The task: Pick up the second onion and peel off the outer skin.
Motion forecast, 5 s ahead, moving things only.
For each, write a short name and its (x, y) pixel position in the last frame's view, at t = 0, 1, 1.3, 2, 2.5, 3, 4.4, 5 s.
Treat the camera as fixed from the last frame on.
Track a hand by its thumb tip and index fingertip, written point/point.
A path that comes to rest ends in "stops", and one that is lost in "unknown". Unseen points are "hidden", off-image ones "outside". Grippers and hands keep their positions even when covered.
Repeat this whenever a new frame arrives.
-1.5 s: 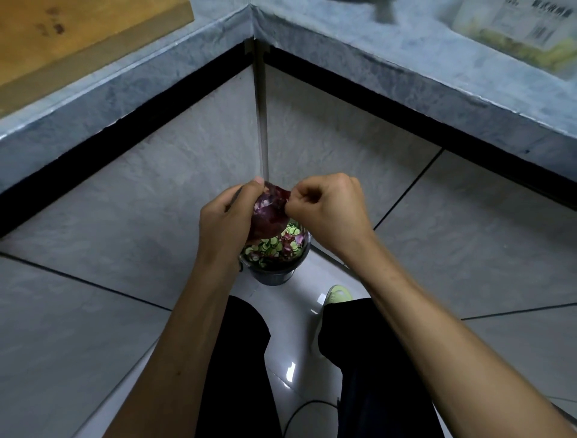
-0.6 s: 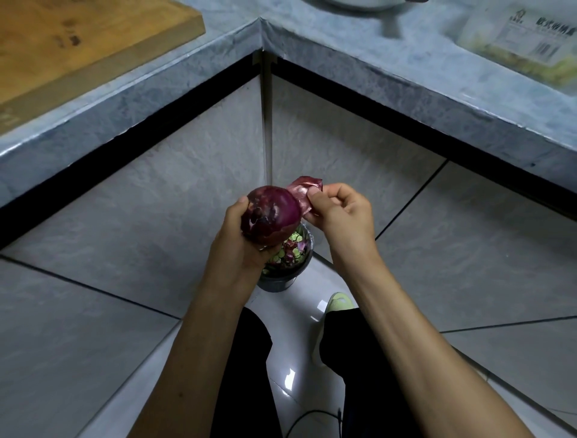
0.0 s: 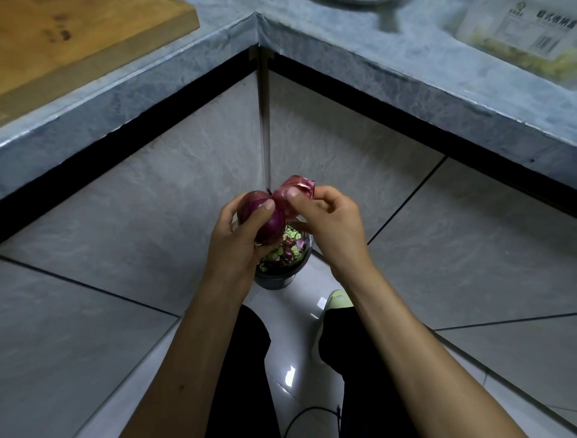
red onion: (261, 217) (264, 224) (241, 236) (253, 225) (254, 191) (247, 201) (250, 206) (250, 211)
large piece of onion skin: (295, 193) (316, 195) (298, 219) hidden hidden hidden hidden hidden
left hand: (272, 202)/(259, 194) (265, 208)/(265, 208) (243, 218)/(241, 220) (246, 208)/(264, 212) (239, 180)/(255, 176) (238, 187)/(245, 182) (253, 205)/(239, 185) (243, 208)/(246, 195)
right hand: (291, 195)/(293, 199) (308, 201)/(305, 203) (297, 219)/(299, 225) (257, 239)/(263, 211) (281, 185)/(275, 163) (274, 206)/(269, 193) (289, 211)/(295, 219) (282, 195)/(275, 197)

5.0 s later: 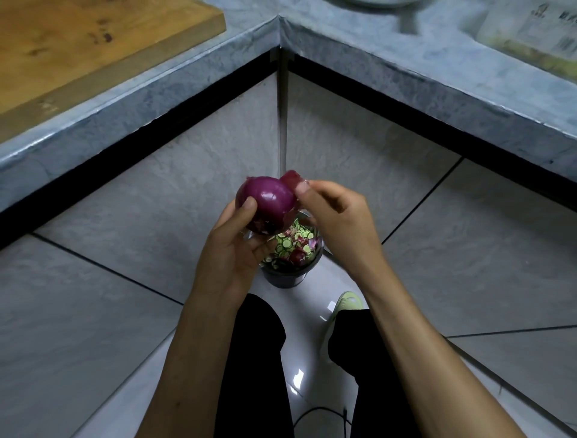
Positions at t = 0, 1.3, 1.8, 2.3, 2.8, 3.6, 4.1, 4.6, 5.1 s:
red onion: (267, 204) (248, 227) (252, 224) (263, 210) (272, 183) (264, 186) (254, 193) (255, 200) (257, 203)
left hand: (260, 200)/(264, 189) (245, 210)/(249, 210) (250, 209)/(254, 209) (244, 186)/(269, 201) (264, 175)/(272, 171) (253, 162)/(268, 176) (250, 171)/(258, 182) (251, 177)/(258, 185) (249, 179)/(257, 185)
right hand: (298, 189)/(291, 191) (298, 210)/(293, 216) (294, 195)/(296, 210) (264, 226)/(272, 193) (298, 191)/(298, 163) (292, 187)/(289, 175) (284, 192)/(284, 192) (280, 204)/(284, 202) (293, 202)/(286, 204)

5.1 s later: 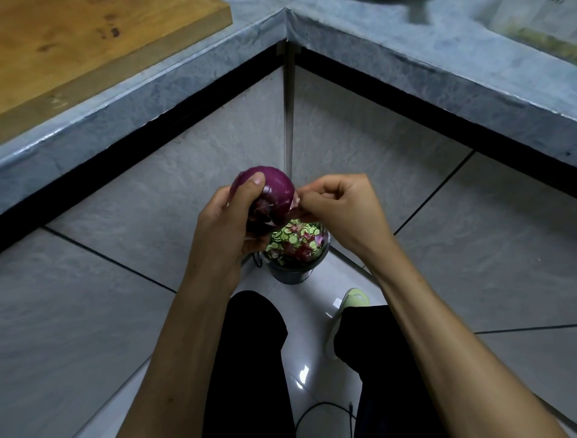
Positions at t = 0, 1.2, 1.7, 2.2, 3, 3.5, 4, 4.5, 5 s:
red onion: (263, 198) (263, 195) (261, 197) (262, 202) (254, 215) (244, 223) (267, 219) (279, 199) (278, 183)
strip of onion skin: hidden (298, 179) (298, 184) (298, 188) (285, 197) (265, 207) (286, 209) (292, 185) (291, 161)
left hand: (256, 173)/(263, 180) (250, 191)/(261, 188) (248, 192)/(256, 187) (249, 197)/(255, 193) (253, 190)/(254, 195) (237, 202)/(245, 209) (270, 201)/(269, 210) (275, 181)/(280, 192) (272, 160)/(280, 175)
right hand: (300, 197)/(293, 199) (286, 208)/(293, 194) (292, 207)/(291, 199) (300, 207)/(293, 207) (292, 218)/(294, 225) (304, 209)/(301, 216) (314, 204)/(314, 214) (301, 189)/(294, 188) (294, 165)/(291, 167)

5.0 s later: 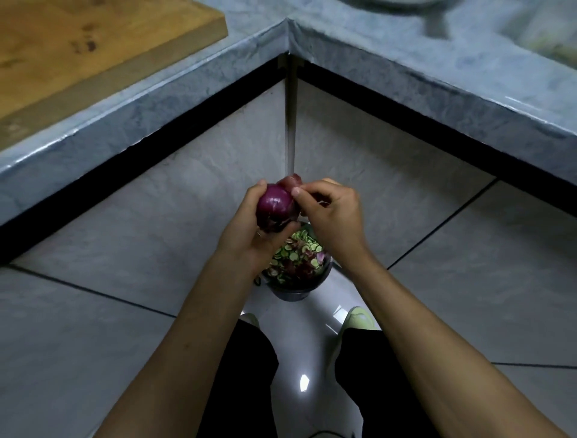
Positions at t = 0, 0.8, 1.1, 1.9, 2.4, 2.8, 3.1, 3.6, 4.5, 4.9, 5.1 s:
red onion: (277, 207) (265, 222) (277, 228) (264, 233) (252, 237) (270, 235) (294, 238) (262, 263) (242, 275) (233, 273) (230, 276)
strip of onion skin: (291, 184) (287, 198) (305, 196) (307, 215) hidden hidden hidden hidden hidden hidden hidden
left hand: (270, 183)/(279, 197) (265, 212)/(268, 208) (279, 223)/(280, 215) (262, 218)/(266, 219) (248, 222)/(254, 223) (249, 215)/(278, 228) (265, 206)/(292, 225) (269, 244)/(272, 239) (256, 251)/(249, 247) (245, 253)/(239, 246) (246, 259)/(235, 246)
right hand: (295, 189)/(292, 190) (284, 207)/(283, 211) (305, 200)/(300, 213) (312, 213)/(314, 223) (310, 211)/(310, 221) (282, 254)/(285, 216) (305, 252)/(312, 207) (289, 271)/(300, 262) (294, 268)/(285, 276) (272, 272)/(269, 268) (274, 269)/(271, 273)

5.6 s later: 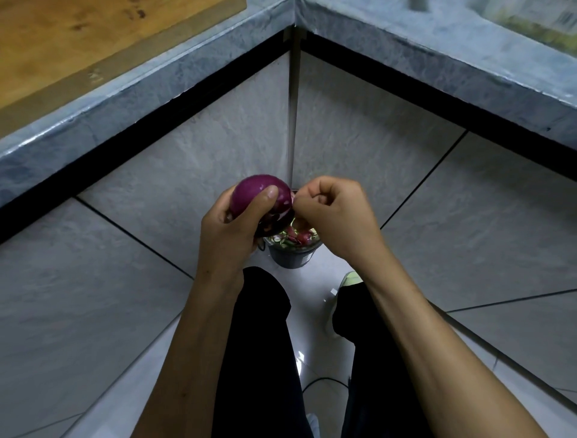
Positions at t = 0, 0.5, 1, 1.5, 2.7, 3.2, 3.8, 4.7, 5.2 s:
red onion: (262, 205) (264, 203) (270, 198) (265, 190) (263, 188) (263, 190) (269, 185) (286, 157) (271, 167)
left hand: (274, 188)/(265, 183) (268, 188)/(266, 184) (277, 183)/(271, 185) (269, 176)/(265, 178) (269, 174)/(260, 173) (270, 177)/(259, 177) (271, 175)/(268, 173) (295, 149)/(283, 145) (286, 163)/(273, 151)
right hand: (298, 204)/(297, 209) (302, 194)/(299, 198) (315, 181)/(315, 189) (309, 179)/(308, 180) (316, 180)/(308, 185) (313, 180)/(309, 186) (310, 180)/(303, 177) (308, 159)/(311, 149) (304, 154)/(302, 154)

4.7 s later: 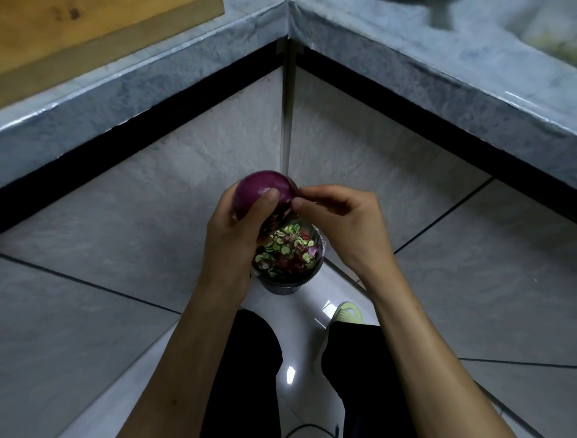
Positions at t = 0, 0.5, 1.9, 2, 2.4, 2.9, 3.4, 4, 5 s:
red onion: (266, 200) (241, 222) (222, 249) (224, 247) (238, 233) (250, 223) (247, 199) (261, 130) (250, 142)
left hand: (276, 194)/(265, 181) (258, 220)/(247, 197) (228, 260)/(221, 226) (228, 257)/(221, 226) (239, 241)/(236, 220) (237, 217)/(245, 217) (242, 189)/(237, 187) (268, 110)/(268, 100) (259, 126)/(257, 116)
right hand: (294, 205)/(299, 191) (284, 208)/(281, 207) (276, 220)/(274, 228) (282, 226)/(283, 234) (290, 213)/(297, 229) (267, 220)/(268, 202) (263, 198)/(272, 185) (289, 120)/(301, 135) (295, 144)/(278, 150)

